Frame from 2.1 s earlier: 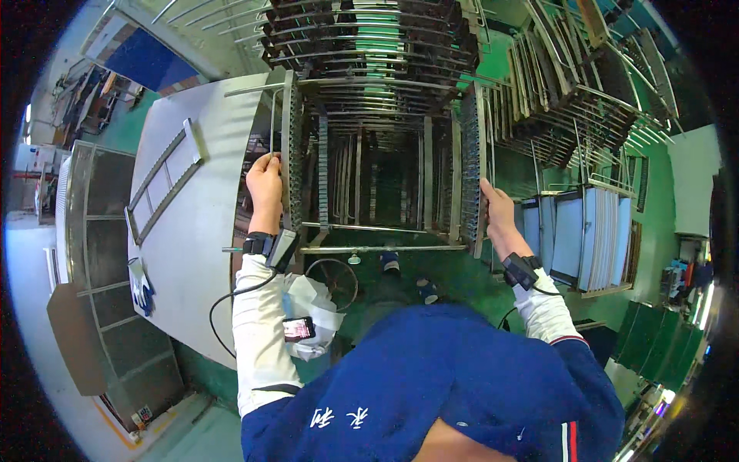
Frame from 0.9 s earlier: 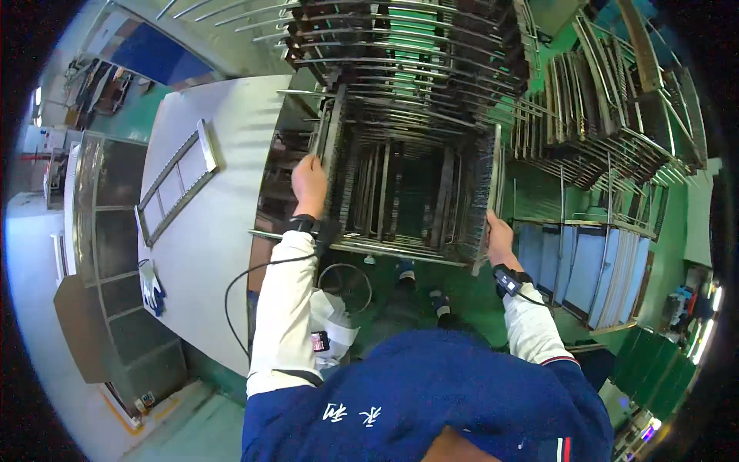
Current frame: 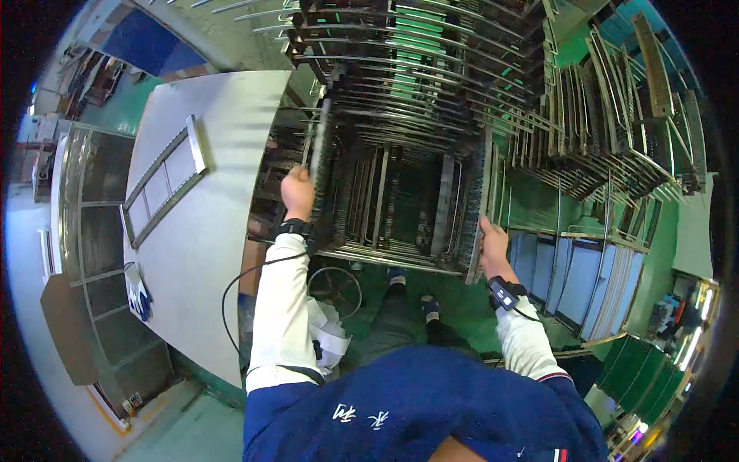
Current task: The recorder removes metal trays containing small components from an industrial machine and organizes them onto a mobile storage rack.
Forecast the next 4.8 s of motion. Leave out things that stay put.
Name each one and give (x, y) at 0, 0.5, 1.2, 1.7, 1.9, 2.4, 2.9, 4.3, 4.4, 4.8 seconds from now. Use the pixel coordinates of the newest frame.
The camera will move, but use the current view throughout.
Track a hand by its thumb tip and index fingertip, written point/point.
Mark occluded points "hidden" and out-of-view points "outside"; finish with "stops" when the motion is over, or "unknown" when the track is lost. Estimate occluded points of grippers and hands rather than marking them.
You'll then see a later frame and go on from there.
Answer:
slotted metal rack frame: (398, 191) (405, 190) (403, 187) (405, 190) (405, 191) (423, 195) (423, 192) (453, 216) (540, 255) (540, 255)
left hand: (307, 171)/(307, 170) (303, 171)/(301, 170) (302, 178)/(304, 179) (301, 182)/(299, 185) (300, 182)/(297, 188) (311, 181)/(309, 188) (310, 184)/(308, 190) (326, 205)/(322, 199) (359, 226)/(355, 220) (467, 325)/(463, 324)
right hand: (486, 220)/(484, 227) (504, 219)/(501, 230) (501, 221)/(495, 232) (483, 220)/(475, 231) (479, 219)/(473, 233) (513, 228)/(507, 241) (504, 218)/(499, 229) (492, 246)/(492, 249) (491, 268)/(490, 270) (506, 369)/(502, 372)

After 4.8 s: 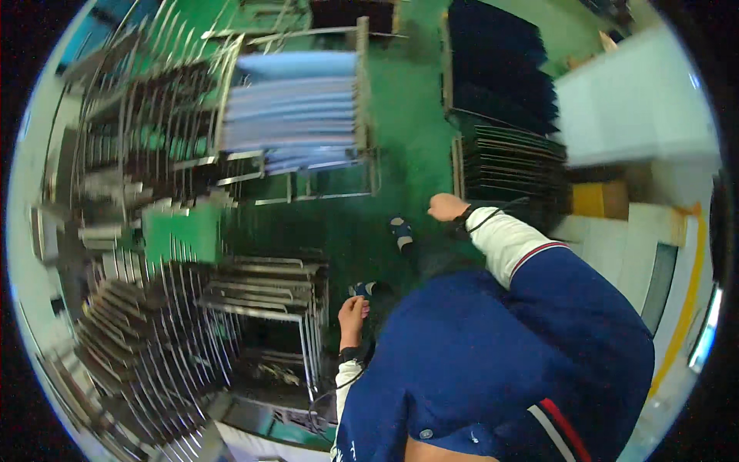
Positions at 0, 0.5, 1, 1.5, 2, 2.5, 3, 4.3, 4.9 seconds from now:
stacked empty slotted metal racks: hidden (254, 23) (254, 23) (254, 23) (254, 23) (254, 23) (254, 23) (228, 29) (223, 41)
left hand: (360, 300)/(363, 299) (359, 236)/(359, 237) (467, 146)/(462, 146) (474, 41)/(470, 44) outside outside (258, 32)/(253, 44) (212, 49)/(209, 53) (208, 60)/(208, 69)
right hand: (429, 213)/(437, 212) (487, 241)/(486, 247) (502, 210)/(502, 214) (505, 98)/(505, 102) (466, 29)/(468, 32) outside outside outside/(255, 1) (239, 8)/(241, 10)

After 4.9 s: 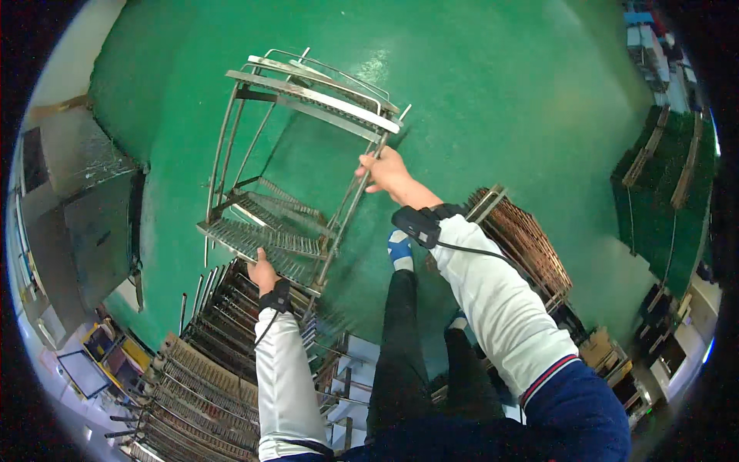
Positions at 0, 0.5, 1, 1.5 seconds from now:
stacked empty slotted metal racks: (300, 173) (301, 157) stops
left hand: (261, 245)/(259, 252) (322, 241)/(323, 239) (460, 234)/(446, 233) (448, 225)/(434, 222)
right hand: (367, 156)/(370, 158) (430, 286)/(432, 293) (528, 331)/(523, 337) (540, 294)/(532, 295)

